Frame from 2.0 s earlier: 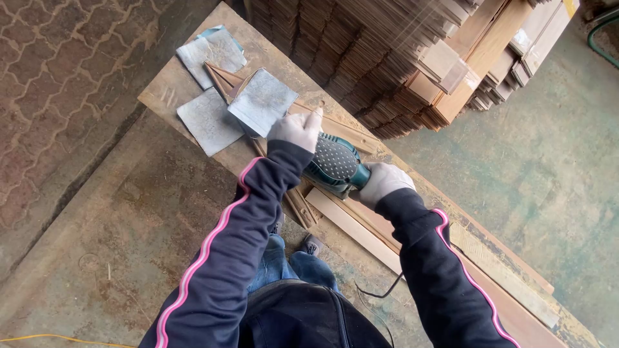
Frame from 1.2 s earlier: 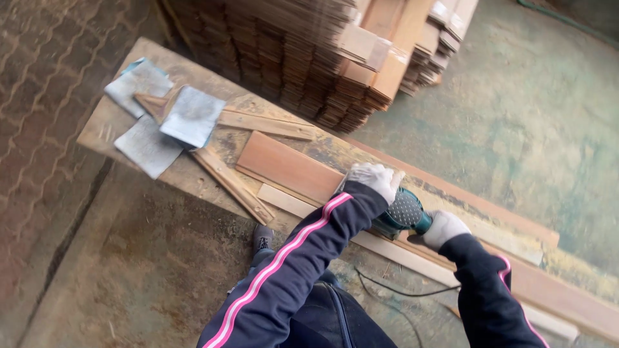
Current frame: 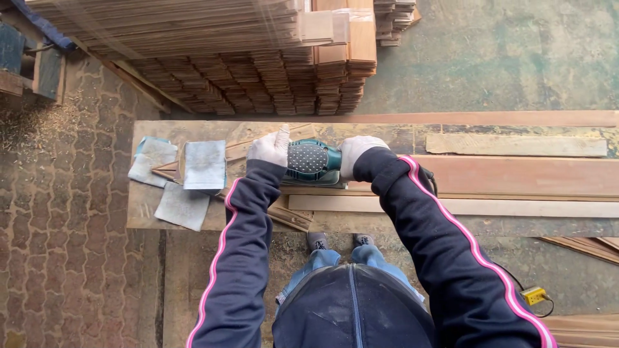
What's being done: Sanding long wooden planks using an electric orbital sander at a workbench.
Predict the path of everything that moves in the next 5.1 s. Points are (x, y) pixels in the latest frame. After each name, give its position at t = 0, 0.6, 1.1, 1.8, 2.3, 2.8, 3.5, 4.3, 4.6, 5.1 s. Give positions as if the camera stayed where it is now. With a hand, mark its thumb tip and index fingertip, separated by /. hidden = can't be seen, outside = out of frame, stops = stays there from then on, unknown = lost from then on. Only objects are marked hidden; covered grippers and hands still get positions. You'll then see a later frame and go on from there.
teal electric orbital sander: (309, 160) (267, 164) (262, 164) (359, 161) (514, 159) (530, 166) (477, 160) (539, 150) (570, 151) (544, 150)
left hand: (284, 126)/(284, 140) (238, 132)/(246, 150) (233, 133)/(245, 145) (338, 126)/(340, 140) (506, 119)/(489, 135) (518, 131)/(503, 145) (458, 128)/(447, 142) (528, 111)/(511, 129) (566, 112)/(545, 130) (535, 113)/(518, 130)
right hand: (345, 175)/(350, 168) (306, 179)/(311, 170) (303, 176)/(303, 167) (391, 174)/(392, 167) (549, 174)/(538, 166) (561, 184)/(545, 162) (513, 173)/(504, 162) (563, 173)/(560, 159) (588, 176)/(583, 163) (566, 174)/(563, 160)

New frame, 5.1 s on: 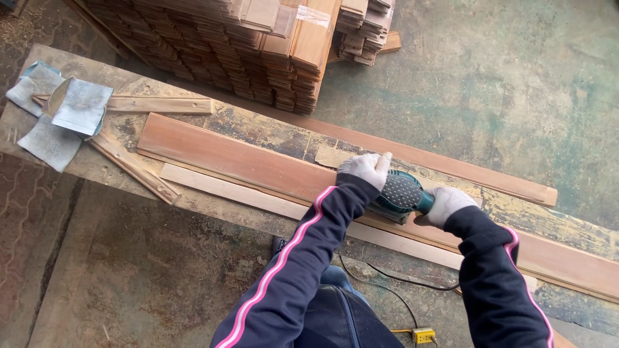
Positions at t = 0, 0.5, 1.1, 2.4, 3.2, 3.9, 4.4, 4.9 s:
teal electric orbital sander: (400, 192) (333, 171) (276, 159) (418, 212) (464, 224) (430, 209) (370, 183) (331, 170)
left hand: (389, 153)/(382, 167) (313, 131)/(313, 146) (252, 119)/(259, 135) (406, 172)/(398, 184) (467, 189)/(447, 203) (424, 173)/(413, 186) (355, 146)/(350, 161) (314, 133)/(314, 148)
right hand: (416, 222)/(422, 208) (355, 200)/(359, 184) (301, 187)/(309, 172) (433, 243)/(438, 227) (474, 252)/(474, 235) (446, 238)/(448, 219) (390, 209)/(397, 196) (355, 197)/(357, 179)

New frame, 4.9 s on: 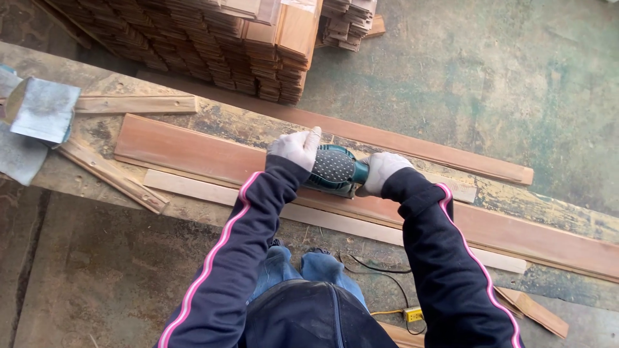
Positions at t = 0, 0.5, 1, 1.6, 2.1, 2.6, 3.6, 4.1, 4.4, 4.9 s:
teal electric orbital sander: (333, 167) (413, 189) (524, 219) (525, 229) (464, 216) (436, 213) (549, 242) (533, 235) (521, 233) (496, 227)
left hand: (317, 129)/(314, 145) (403, 151)/(392, 166) (526, 184)/(504, 197) (527, 196)/(506, 208) (459, 182)/(442, 194) (425, 178)/(414, 187) (556, 211)/(529, 218) (537, 205)/(516, 214) (521, 202)/(501, 212) (492, 196)/(475, 206)
right hand: (358, 195)/(359, 176) (437, 217)/(433, 198) (538, 245)/(536, 228) (538, 256)/(535, 238) (482, 242)/(482, 225) (460, 237)/(454, 217) (560, 266)/(558, 249) (546, 260)/(543, 242) (535, 258)/(534, 241) (511, 251)/(512, 237)

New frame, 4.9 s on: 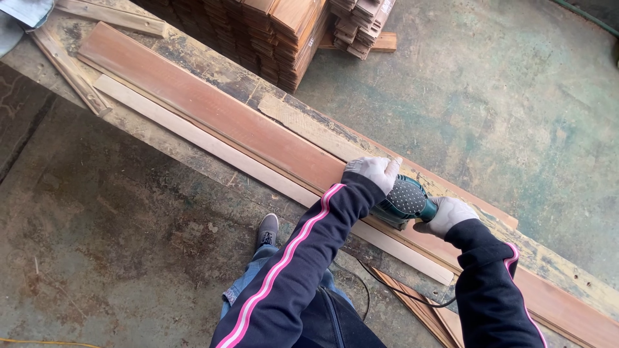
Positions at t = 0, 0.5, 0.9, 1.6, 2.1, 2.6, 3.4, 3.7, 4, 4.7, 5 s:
teal electric orbital sander: (405, 198) (376, 180) (349, 163) (344, 162) (324, 152) (302, 142) (265, 125) (253, 120) (256, 115) (274, 110) (264, 105)
left hand: (399, 158)/(389, 172) (374, 134)/(362, 149) (339, 110)/(334, 136) (333, 111)/(328, 134) (310, 101)/(309, 123) (288, 92)/(287, 115) (247, 73)/(249, 101) (232, 67)/(237, 95) (235, 62)/(241, 89) (256, 55)/(258, 81) (246, 50)/(251, 78)
right hand: (416, 228)/(423, 218) (390, 210)/(398, 198) (363, 193)/(369, 181) (358, 193)/(364, 180) (338, 182)/(344, 168) (316, 174)/(325, 160) (283, 155)/(290, 144) (270, 149)/(280, 140) (271, 144)/(282, 134) (285, 140)/(298, 135) (279, 135)/(291, 132)

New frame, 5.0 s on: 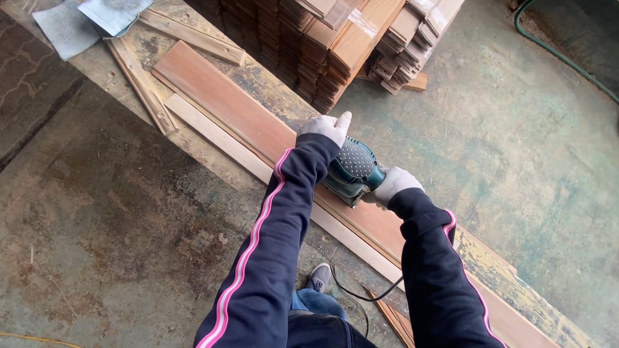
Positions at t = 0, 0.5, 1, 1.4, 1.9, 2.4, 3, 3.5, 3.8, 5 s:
teal electric orbital sander: (353, 164) (339, 153) (310, 136) (289, 125) (299, 132) (343, 156) (403, 197) (445, 238) (482, 271) (499, 307)
left hand: (348, 111)/(339, 132) (331, 99)/(324, 124) (298, 81)/(294, 110) (275, 69)/(270, 98) (284, 76)/(281, 103) (333, 101)/(326, 126) (401, 147)/(386, 162) (447, 191)/(430, 203) (492, 234)/(470, 239) (511, 276)/(491, 278)
right hand: (367, 199)/(376, 196) (351, 188)/(364, 184) (326, 171)/(342, 171) (304, 159)/(319, 156) (312, 167)/(324, 161) (353, 189)/(366, 188) (410, 232)/(422, 229) (448, 271)/(456, 265) (482, 302)/(492, 299) (499, 335)/(502, 320)

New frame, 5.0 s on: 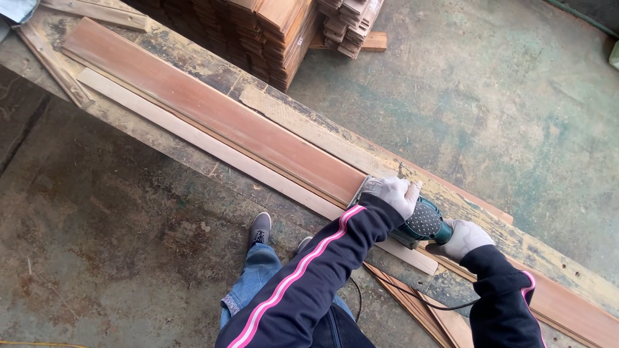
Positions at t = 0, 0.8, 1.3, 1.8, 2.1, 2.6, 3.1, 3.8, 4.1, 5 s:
teal electric orbital sander: (422, 220) (371, 199) (355, 190) (324, 173) (297, 157) (255, 137) (223, 119) (199, 102) (227, 103) (318, 140)
left hand: (419, 182)/(407, 192) (363, 160)/(357, 171) (344, 149)/(338, 160) (312, 132)/(309, 144) (281, 113)/(282, 128) (235, 90)/(240, 109) (200, 71)/(207, 93) (172, 49)/(186, 73) (208, 56)/(208, 72) (316, 100)/(307, 105)
right hand: (429, 250)/(435, 237) (382, 229)/(392, 217) (366, 220)/(378, 213) (338, 203)/(350, 196) (312, 188)/(324, 180) (272, 167)/(285, 161) (237, 150)/(254, 144) (212, 134)/(230, 127) (231, 137)/(247, 134) (316, 173)/(331, 174)

